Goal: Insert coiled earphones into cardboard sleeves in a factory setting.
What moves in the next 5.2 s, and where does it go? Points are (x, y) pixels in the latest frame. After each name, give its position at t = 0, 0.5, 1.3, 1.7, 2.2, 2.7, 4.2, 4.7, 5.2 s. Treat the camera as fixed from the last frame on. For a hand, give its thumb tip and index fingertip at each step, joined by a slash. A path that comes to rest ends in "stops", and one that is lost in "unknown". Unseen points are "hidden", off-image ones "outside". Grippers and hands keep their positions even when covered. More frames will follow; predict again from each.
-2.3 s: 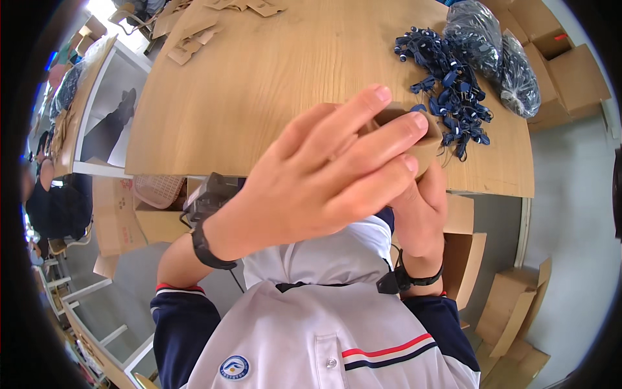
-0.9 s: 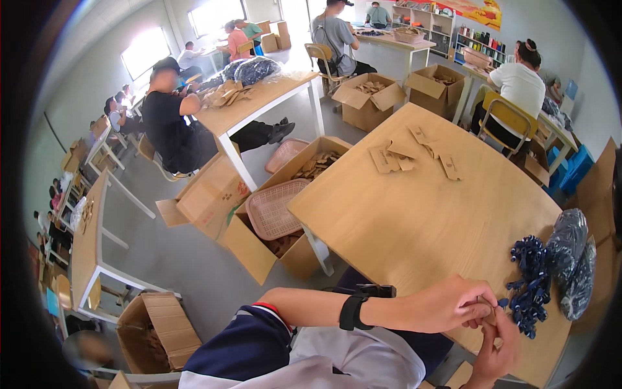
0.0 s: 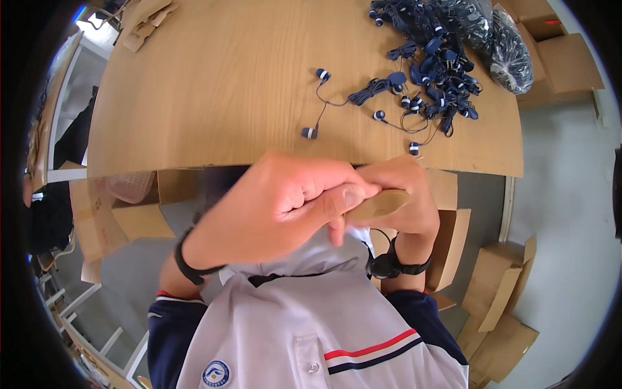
brown cardboard sleeve: (379, 206) (395, 234) hidden hidden hidden hidden hidden hidden hidden
brown cardboard sleeve: (135, 39) (135, 39) (135, 39) (135, 39) (135, 39) (135, 39) (223, 48) (243, 70) (324, 135)
coiled navy earphones: (370, 91) (370, 91) (370, 91) (357, 86) outside outside hidden hidden hidden
left hand: (355, 184)/(370, 187) (364, 236)/(387, 211) unknown
right hand: (349, 227)/(347, 193) (413, 263)/(352, 222) (463, 239)/(480, 234) (410, 91)/(403, 72) (426, 70)/(442, 34) (501, 91)/(502, 72) outside unknown

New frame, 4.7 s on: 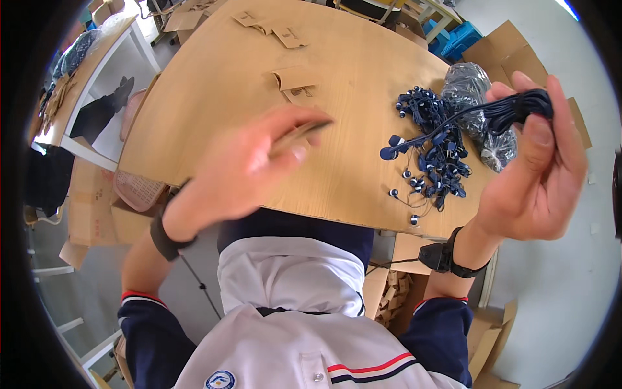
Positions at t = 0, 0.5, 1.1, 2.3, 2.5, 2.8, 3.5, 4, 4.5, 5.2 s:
brown cardboard sleeve: (299, 135) (371, 208) (359, 211) (343, 201) (343, 202) (327, 198) (329, 166) (389, 166) (389, 183) (395, 195)
coiled navy earphones: (515, 109) (454, 182) (402, 198) (390, 204) (380, 195) (343, 190) hidden hidden hidden hidden
left hand: (309, 154)/(323, 126) (396, 229)/(399, 200) (397, 230)/(394, 211) (385, 224)/(390, 201) (380, 230)/(380, 207) (364, 223)/(367, 209) (345, 149)/(373, 151) (366, 185)/(369, 148) (341, 214)/(366, 199) (365, 186)/(345, 187)
right hand: (544, 109)/(550, 78) (492, 215)/(498, 157) (424, 193)/(428, 183) (401, 218)/(409, 204) (386, 206)/(388, 186) (359, 211)/(353, 187) (362, 198)/(382, 160) (389, 187)/(396, 166) (397, 164)/(352, 147) (337, 195)/(349, 173)

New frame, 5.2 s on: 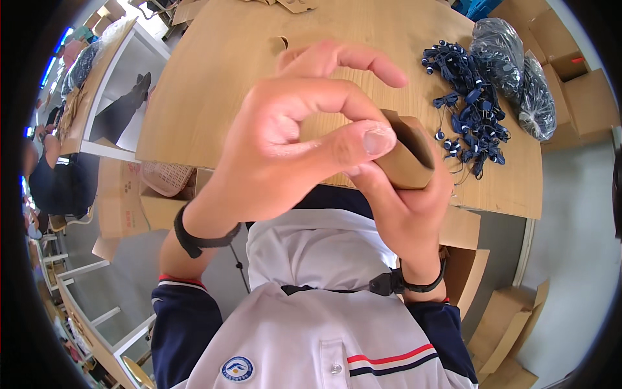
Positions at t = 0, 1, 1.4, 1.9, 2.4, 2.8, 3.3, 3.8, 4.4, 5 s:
brown cardboard sleeve: (406, 154) (448, 149) (400, 164) (381, 142) (407, 200) (370, 279) (414, 260) hidden hidden hidden
coiled navy earphones: hidden hidden hidden hidden (480, 164) (480, 164) (480, 164) (480, 164) (471, 161) (496, 113)
left hand: (379, 147)/(357, 150) (398, 175)/(423, 157) (405, 138)/(405, 111) (361, 134)/(370, 112) (392, 175)/(405, 184) (381, 268)/(404, 269) (395, 269)/(422, 236) (445, 358)/(471, 345) (319, 209)/(300, 222) (488, 137)/(484, 94)
right hand: (349, 161)/(362, 133) (422, 155)/(432, 119) (424, 157)/(427, 152) (372, 150)/(395, 131) (378, 191)/(389, 163) (368, 302)/(366, 279) (450, 270)/(371, 242) (474, 280)/(488, 274) (482, 167)/(482, 157) (476, 136)/(492, 120)

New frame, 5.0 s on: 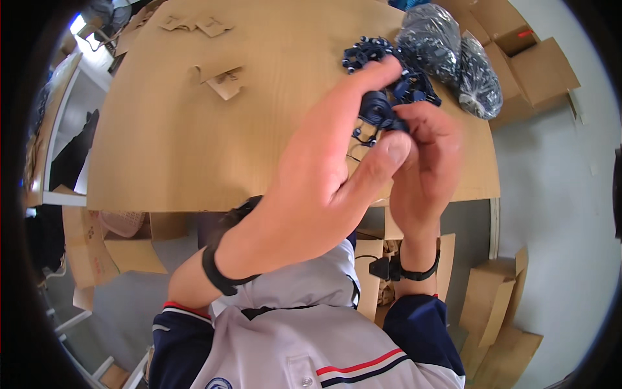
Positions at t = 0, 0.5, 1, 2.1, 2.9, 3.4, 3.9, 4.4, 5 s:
brown cardboard sleeve: (226, 85) (226, 85) (226, 85) (199, 85) (273, 201) (268, 203) (247, 162) (281, 173) (306, 165)
coiled navy earphones: (381, 111) (341, 152) (318, 155) (346, 37) (159, 205) hidden hidden hidden hidden
left hand: (390, 138)/(385, 86) (348, 165)/(354, 125) (323, 168)/(318, 101) (193, 103)/(192, 84) (323, 225)/(331, 184) (305, 220)/(312, 195) (269, 167)/(301, 154) (258, 187)/(261, 123) (292, 221)/(302, 203)
right hand: (391, 135)/(408, 113) (374, 158)/(423, 119) (339, 164)/(348, 129) (419, 49)/outside (298, 191)/(298, 146) (288, 207)/(271, 180) (316, 190)/(329, 132) (295, 183)/(312, 155) (317, 148)/(269, 150)

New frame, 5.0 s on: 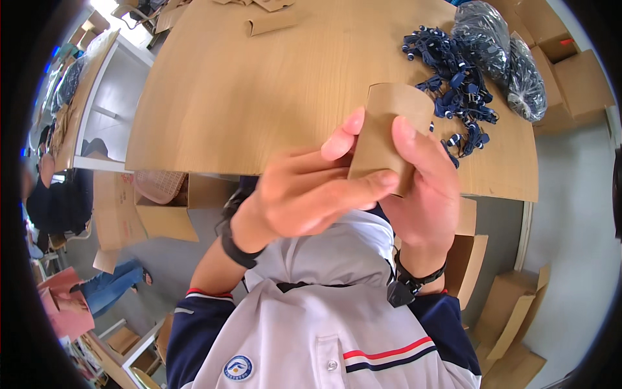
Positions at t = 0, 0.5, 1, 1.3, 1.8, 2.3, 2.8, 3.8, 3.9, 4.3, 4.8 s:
brown cardboard sleeve: (391, 136) (403, 170) (406, 159) (399, 198) (442, 137) (406, 158) (413, 152) (382, 256) (374, 266) (348, 251) (498, 269)
left hand: (363, 191)/(380, 172) (357, 178)/(362, 147) (385, 158)/(367, 143) (399, 221)/(408, 145) (402, 165)/(408, 167) (397, 150)/(412, 114) (387, 136)/(402, 112) (381, 258)/(389, 251) (378, 263)/(385, 259) (363, 259)/(382, 204) (386, 213)/(400, 113)
right hand: (405, 121)/(353, 117) (358, 198)/(347, 199) (349, 162)/(368, 126) (357, 212)/(359, 182) (410, 147)/(420, 106) (414, 157)/(424, 162) (411, 143)/(417, 131) (378, 295)/(360, 262) (375, 296)/(361, 265) (419, 245)/(341, 249) (500, 260)/(510, 257)

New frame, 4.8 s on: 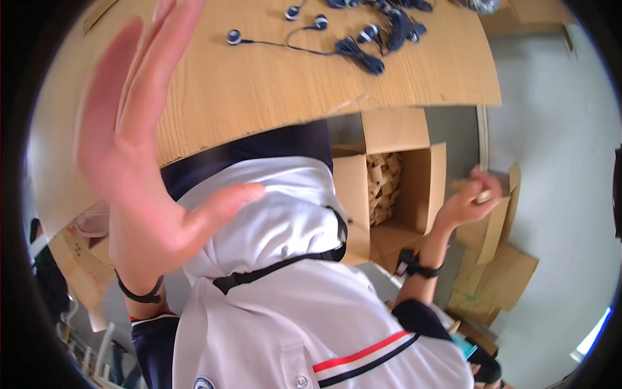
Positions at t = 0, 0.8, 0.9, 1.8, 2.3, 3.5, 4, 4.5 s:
brown cardboard sleeve: (99, 14) (99, 14) (99, 14) (99, 14) (106, 2) (94, 122) (83, 158) (67, 127)
coiled navy earphones: (360, 55) outside outside hidden hidden hidden hidden hidden
left hand: (258, 180)/(197, 11) (228, 118)/(208, 9) (245, 94)/outside unknown
right hand: (471, 175)/(482, 169) outside outside outside unknown

